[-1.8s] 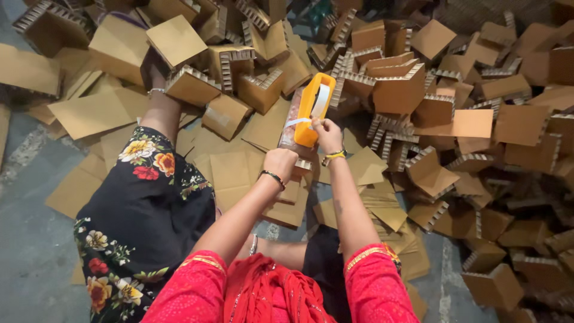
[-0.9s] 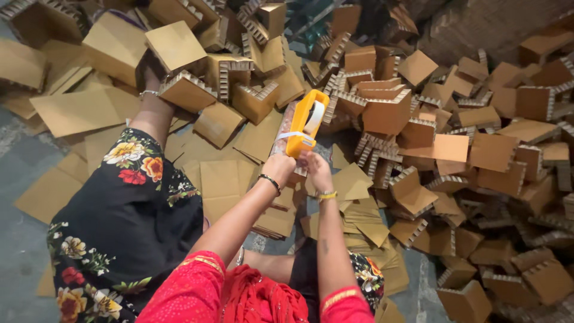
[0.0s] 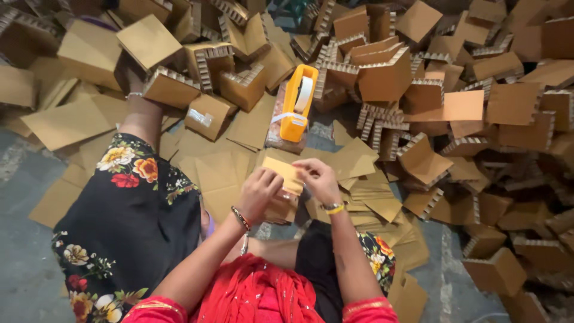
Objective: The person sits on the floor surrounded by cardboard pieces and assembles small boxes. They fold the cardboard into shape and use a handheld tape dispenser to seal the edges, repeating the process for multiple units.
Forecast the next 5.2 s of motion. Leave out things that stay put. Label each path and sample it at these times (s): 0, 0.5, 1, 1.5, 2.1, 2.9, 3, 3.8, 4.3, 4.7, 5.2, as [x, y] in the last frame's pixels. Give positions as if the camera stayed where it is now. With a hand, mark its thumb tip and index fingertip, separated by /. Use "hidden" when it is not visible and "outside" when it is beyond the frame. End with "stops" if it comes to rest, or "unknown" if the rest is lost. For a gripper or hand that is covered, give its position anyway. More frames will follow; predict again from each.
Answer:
honeycomb cardboard corner piece: [282, 182] [293, 160] [292, 157] [291, 154] [291, 154] [294, 171] [294, 180] hidden hidden hidden hidden
honeycomb cardboard corner piece: [423, 161] [423, 161] [423, 161] [423, 161] [423, 161] [423, 161] [423, 161] [425, 157] [276, 200] [271, 202] [269, 205]
left hand: [279, 188]/[281, 180] [287, 163]/[292, 140] [281, 155]/[287, 141] [283, 154]/[282, 137] [279, 155]/[282, 139] [281, 180]/[287, 167] [285, 194]/[290, 184] [195, 120]/[194, 121] [264, 173]/[261, 159] [265, 172]/[266, 152] [263, 158]/[266, 150]
right hand: [295, 170]/[297, 160] [285, 166]/[295, 152] [304, 108]/[302, 109] [299, 161]/[298, 170] [299, 129]/[298, 134] [303, 164]/[302, 161] [305, 181]/[308, 171] [425, 167]/[433, 163] [293, 190]/[289, 174] [289, 192]/[295, 181] [292, 194]/[287, 179]

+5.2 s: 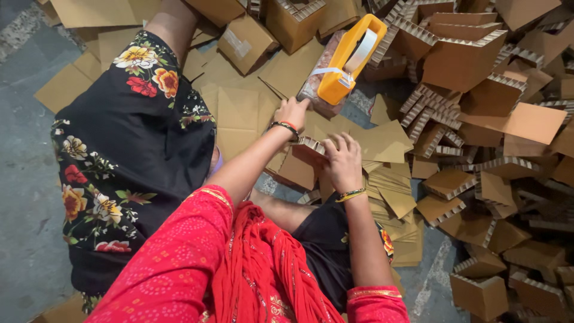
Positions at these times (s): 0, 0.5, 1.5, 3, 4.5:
honeycomb cardboard corner piece: [303, 161] [305, 163] [301, 139] [289, 157] [319, 122]
left hand: [301, 113]/[307, 106] [309, 110]/[307, 109] [290, 136]/[299, 119] [288, 140]/[296, 128] [314, 107]/[312, 103]
right hand: [322, 159]/[324, 142] [326, 163]/[329, 131] [385, 150]/[407, 147] [292, 160]/[312, 139] [317, 123]/[329, 118]

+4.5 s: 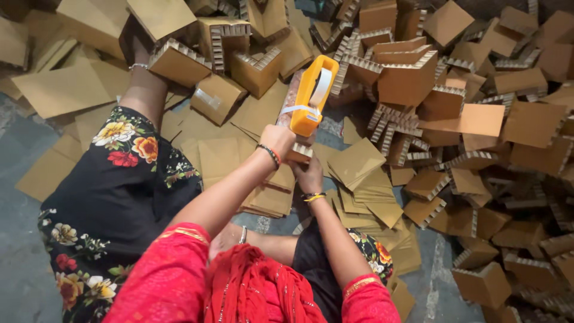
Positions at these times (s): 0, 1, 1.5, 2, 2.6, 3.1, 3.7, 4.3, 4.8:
honeycomb cardboard corner piece: [291, 161] [295, 164] [299, 167] [287, 182] [290, 157] [291, 163] stops
left hand: [285, 148]/[283, 145] [287, 145]/[288, 146] [292, 153]/[291, 157] [279, 185]/[282, 179] [277, 223]/[269, 216] [286, 153]/[284, 150] [285, 145]/[285, 148] [287, 144]/[287, 140] [287, 138]/[288, 138]
right hand: [291, 162]/[301, 154] [295, 160]/[310, 159] [304, 141]/[301, 146] [300, 167]/[301, 162] [299, 158]/[309, 147] [305, 152]/[306, 145] [323, 128]/[317, 130] [297, 164]/[304, 172] [298, 161]/[312, 147]

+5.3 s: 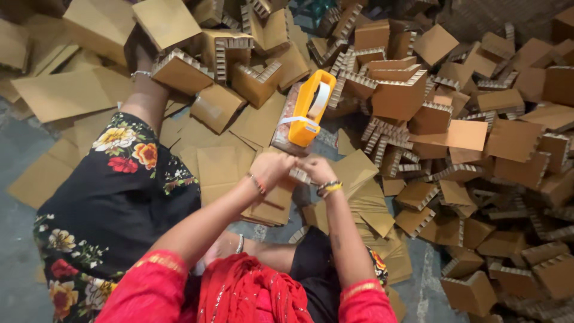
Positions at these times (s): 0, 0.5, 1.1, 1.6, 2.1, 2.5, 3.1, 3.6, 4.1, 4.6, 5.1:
honeycomb cardboard corner piece: [291, 177] [281, 179] [290, 164] [294, 169] [297, 162] [295, 162] [293, 190] hidden hidden hidden hidden
honeycomb cardboard corner piece: hidden hidden hidden hidden hidden hidden hidden hidden [406, 102] [287, 195] [271, 214]
left hand: [287, 167]/[289, 165] [266, 177]/[264, 168] [291, 165]/[293, 145] [284, 163]/[293, 156] [285, 157]/[293, 147] [283, 153]/[289, 134] [283, 197]/[291, 193] [155, 87]/[143, 83] [227, 180]/[227, 168] [278, 215]/[274, 188] [253, 200]/[246, 200]
right hand: [298, 161]/[297, 168] [298, 176]/[295, 168] [292, 170]/[298, 156] [315, 119]/[314, 129] [296, 173]/[303, 176] [299, 134]/[295, 135] [303, 172]/[300, 167] [377, 144]/[379, 142] [411, 110]/[411, 110] [307, 216]/[292, 200] [289, 211]/[287, 190]

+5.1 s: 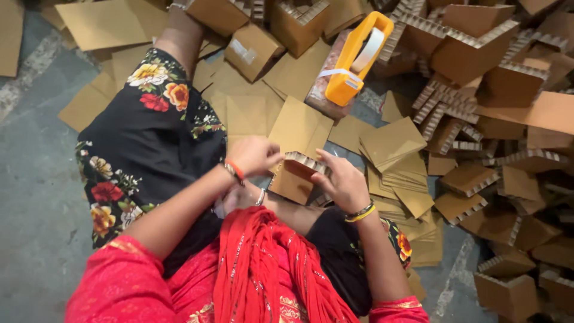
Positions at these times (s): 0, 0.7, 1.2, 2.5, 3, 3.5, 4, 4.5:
honeycomb cardboard corner piece: [298, 175] [290, 164] [290, 163] [302, 151] [299, 151] [302, 151] [306, 164] [303, 159]
small flat cardboard sheet: [393, 144] [393, 144] [393, 144] [385, 151] [384, 152] [386, 142] hidden hidden
left hand: [282, 159]/[275, 158] [292, 136]/[291, 117] [293, 157]/[303, 147] [299, 149]/[308, 135] [295, 148]/[305, 134] [298, 149]/[307, 134] [296, 153]/[314, 140] [308, 155]/[315, 144]
right hand: [316, 176]/[317, 153] [306, 157]/[308, 140] [300, 153]/[300, 130] [361, 158]/[400, 132] [361, 157]/[395, 132] [383, 140]/[421, 130] [306, 164]/[310, 132] [304, 155]/[307, 135]

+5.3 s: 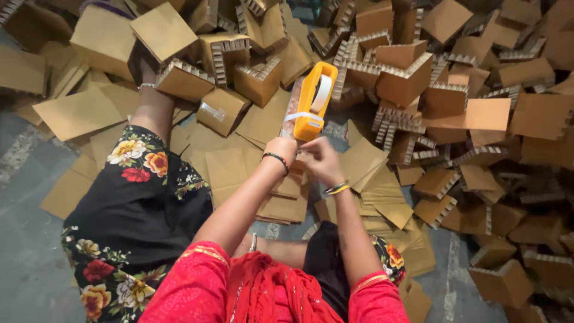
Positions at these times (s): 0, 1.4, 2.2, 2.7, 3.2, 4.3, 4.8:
honeycomb cardboard corner piece: [292, 170] [293, 171] [271, 158] [285, 177] [292, 175] [293, 176] [294, 186]
left hand: [289, 148]/[288, 150] [296, 146]/[291, 151] [258, 162]/[238, 159] [278, 186]/[276, 162] [283, 159]/[283, 162] [287, 155]/[287, 156] [296, 191]/[300, 181]
right hand: [302, 154]/[311, 146] [302, 142]/[300, 143] [282, 185]/[288, 171] [291, 176]/[294, 161] [321, 120]/[318, 121] [311, 132]/[307, 138] [303, 180]/[301, 177]

